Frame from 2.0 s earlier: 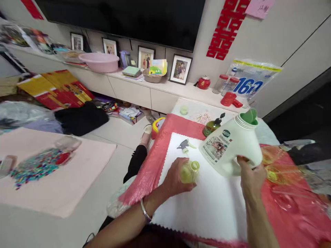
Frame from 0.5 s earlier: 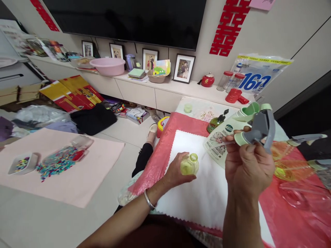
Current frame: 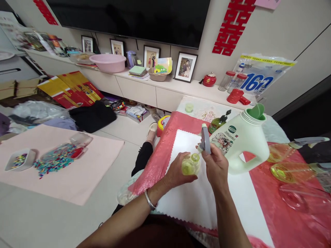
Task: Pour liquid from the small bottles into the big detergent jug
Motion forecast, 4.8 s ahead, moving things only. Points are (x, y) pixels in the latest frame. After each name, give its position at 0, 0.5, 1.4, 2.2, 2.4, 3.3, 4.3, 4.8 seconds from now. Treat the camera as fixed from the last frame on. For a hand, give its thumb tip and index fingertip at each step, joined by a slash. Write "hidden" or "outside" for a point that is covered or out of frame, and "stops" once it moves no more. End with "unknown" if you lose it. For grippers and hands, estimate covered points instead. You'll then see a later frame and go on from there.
clear yellow spray bottle: (190, 165) (191, 165) (191, 166) (188, 168) (188, 169) (188, 173) stops
gray trigger spray head: (205, 140) (201, 146) (201, 148) (199, 153) (199, 155) (198, 157) (200, 158) (200, 160)
left hand: (198, 180)/(190, 154) (198, 180)/(191, 154) (198, 181)/(191, 155) (198, 182)/(190, 154) (194, 168)/(195, 158) (192, 160)/(196, 157) (196, 166)/(194, 159) (190, 158)/(191, 158)
right hand: (203, 150)/(202, 143) (200, 156)/(197, 149) (200, 158)/(196, 152) (198, 162)/(194, 155) (198, 164)/(194, 155) (193, 164)/(192, 156) (197, 165)/(195, 157) (193, 166)/(197, 157)

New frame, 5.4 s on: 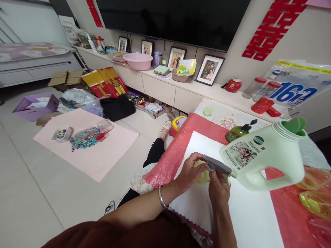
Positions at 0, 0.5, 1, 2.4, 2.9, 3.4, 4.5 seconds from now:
clear yellow spray bottle: (202, 174) (201, 175) (202, 175) (203, 175) (201, 173) (203, 173) (221, 187)
gray trigger spray head: (218, 165) (216, 165) (216, 166) (218, 167) (216, 165) (218, 166) (245, 186)
left hand: (210, 165)/(207, 162) (211, 167)/(206, 161) (208, 164)/(205, 160) (206, 161)/(204, 159) (201, 161)/(201, 160) (205, 176)/(204, 161) (209, 189)/(207, 163)
right hand: (211, 171)/(209, 164) (207, 171)/(209, 162) (210, 171)/(210, 164) (209, 171)/(212, 164) (206, 170)/(212, 167) (212, 173)/(212, 164) (213, 187)/(225, 173)

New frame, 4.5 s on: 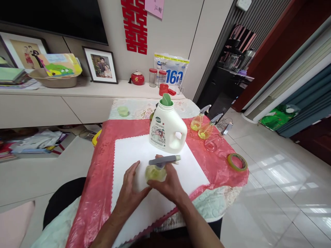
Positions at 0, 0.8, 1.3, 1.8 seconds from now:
clear yellow spray bottle: (155, 174) (220, 160) (222, 158) (221, 157)
gray trigger spray head: (164, 160) (237, 149) stops
left hand: (150, 183)/(139, 163) (146, 181)/(144, 167) (145, 181)/(146, 171) (145, 181)/(148, 173)
right hand: (148, 181)/(153, 160) (219, 160)/(223, 153) (222, 159)/(225, 155) (224, 164)/(231, 160)

